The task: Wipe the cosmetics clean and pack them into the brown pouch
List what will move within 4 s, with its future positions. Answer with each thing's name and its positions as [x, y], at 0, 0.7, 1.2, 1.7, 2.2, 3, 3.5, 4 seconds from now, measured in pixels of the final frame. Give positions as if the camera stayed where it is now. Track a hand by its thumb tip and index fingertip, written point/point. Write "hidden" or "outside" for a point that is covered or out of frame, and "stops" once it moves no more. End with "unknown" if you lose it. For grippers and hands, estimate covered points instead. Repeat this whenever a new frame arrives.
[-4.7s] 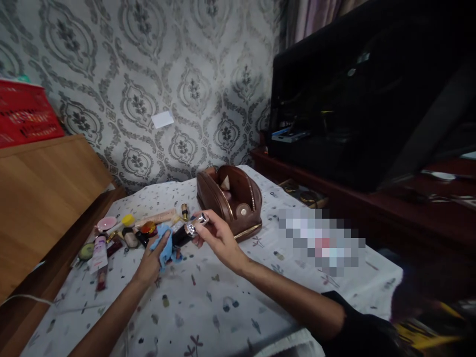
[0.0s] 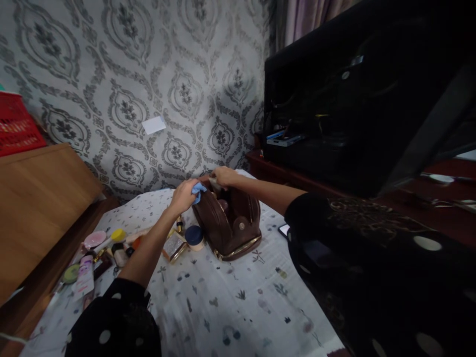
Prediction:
blue cleaning cloth: [198, 190] [168, 233] [144, 270] [143, 265] [179, 223] [168, 216] [164, 252] [155, 256]
small bottle with gold cap: [180, 225] [180, 225] [180, 225] [180, 225] [176, 227] [169, 229] [175, 255] [175, 253]
left hand: [194, 192]/[203, 187] [167, 236]/[175, 222] [144, 269]/[153, 256] [144, 266]/[151, 254] [175, 225]/[176, 218] [170, 213]/[168, 209] [168, 242]/[164, 246] [156, 244]/[154, 250]
right hand: [220, 185]/[211, 179] [204, 183]/[198, 179] unknown

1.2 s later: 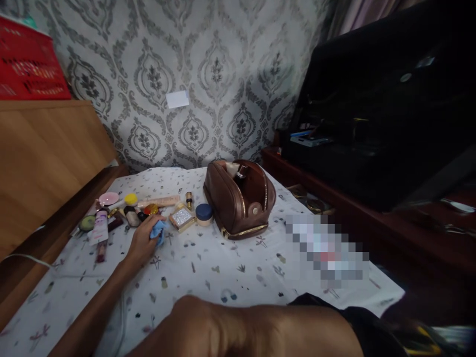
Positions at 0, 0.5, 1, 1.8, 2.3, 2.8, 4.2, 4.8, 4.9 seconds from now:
blue cleaning cloth: [157, 231] [156, 227] [190, 199] [181, 190] [178, 219] [168, 221] [166, 225] [174, 227] [172, 229]
small bottle with gold cap: [190, 201] [190, 201] [186, 202] [179, 202] [187, 225] [186, 223] [180, 227] [186, 226] [184, 227]
left hand: [158, 230]/[166, 221] [157, 228]/[164, 220] [186, 200]/[188, 193] [183, 187]/[181, 184] [183, 211]/[178, 215] [171, 211]/[168, 217] [177, 216]/[171, 218] [181, 216]/[176, 219] [180, 216]/[175, 220]

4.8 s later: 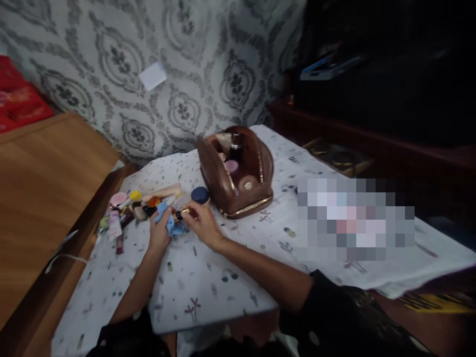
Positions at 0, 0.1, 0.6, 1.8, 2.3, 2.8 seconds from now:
blue cleaning cloth: [168, 218] [166, 220] [164, 221] [168, 225] [173, 228] [165, 217]
left hand: [171, 207]/[170, 210] [170, 207]/[170, 210] [167, 208]/[168, 213] [172, 216]/[171, 215] [174, 222]/[177, 219] [170, 211]/[173, 208]
right hand: [181, 214]/[180, 213] [181, 217]/[177, 214] [175, 217]/[181, 210] [181, 210]/[191, 219] [183, 207]/[191, 216] [185, 205]/[192, 213]

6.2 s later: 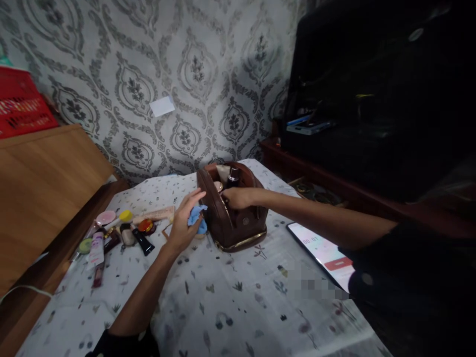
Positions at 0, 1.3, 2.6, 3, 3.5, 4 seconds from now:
blue cleaning cloth: [198, 217] [164, 250] [169, 260] [166, 259] [167, 248] [167, 255]
square gold case with glitter face: [174, 232] [174, 232] [185, 265] stops
left hand: [201, 210]/[206, 195] [167, 249]/[169, 234] [169, 250]/[169, 240] [167, 257]/[164, 244] [165, 248]/[173, 235] [163, 252]/[175, 240]
right hand: [217, 198]/[218, 198] [187, 255]/[181, 251] [178, 289]/[177, 245] [184, 280]/[182, 244] stops

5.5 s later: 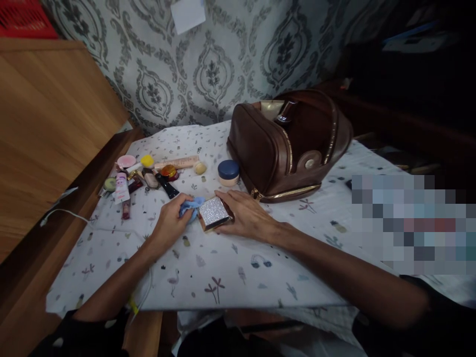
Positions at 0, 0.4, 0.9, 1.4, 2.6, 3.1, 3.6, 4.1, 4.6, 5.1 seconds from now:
blue cleaning cloth: [191, 206] [197, 223] [201, 221] [188, 208] [191, 218] [205, 242] [190, 217] [197, 189] [217, 206] [205, 190]
square gold case with glitter face: [214, 212] [216, 209] [216, 210] [211, 212] [210, 210] [208, 206] [211, 205] [215, 198] [218, 188] [218, 193]
left hand: [191, 208]/[194, 205] [199, 224]/[201, 221] [199, 225]/[203, 219] [191, 211]/[192, 208] [192, 224]/[192, 211] [203, 244]/[204, 233] [190, 219]/[190, 208] [195, 194]/[195, 183] [208, 215]/[220, 203] [196, 202]/[208, 191]
right hand: [217, 229]/[212, 194] [216, 227]/[216, 197] [217, 228]/[214, 195] [218, 228]/[212, 198] [216, 230]/[221, 212] [215, 226]/[213, 195] [215, 225]/[215, 204] [221, 198]/[218, 201] [228, 186]/[219, 183] [224, 193]/[219, 184]

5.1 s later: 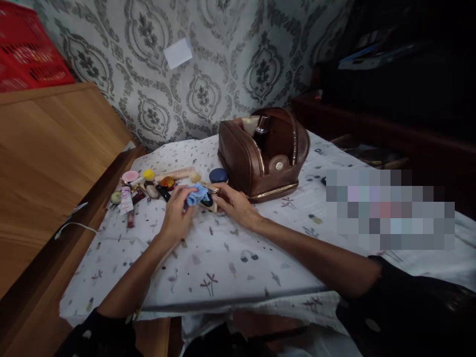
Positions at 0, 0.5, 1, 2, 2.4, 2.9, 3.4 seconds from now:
blue cleaning cloth: [197, 195] [194, 206] [206, 162] hidden hidden hidden hidden
square gold case with glitter face: [209, 197] [206, 198] [261, 118] [259, 135] [260, 134] [260, 136] hidden
brown leather pouch: [263, 155] [263, 155] [263, 155] [258, 162] [257, 162] [257, 162] hidden
left hand: [191, 207]/[200, 196] [188, 204]/[194, 205] [211, 143]/[202, 159] [250, 155]/[254, 155] stops
right hand: [213, 196]/[210, 189] [215, 202]/[210, 192] [272, 123]/[273, 115] [258, 149]/[259, 134] [260, 144]/[264, 134] [261, 147]/[263, 138] [265, 144]/[265, 142]

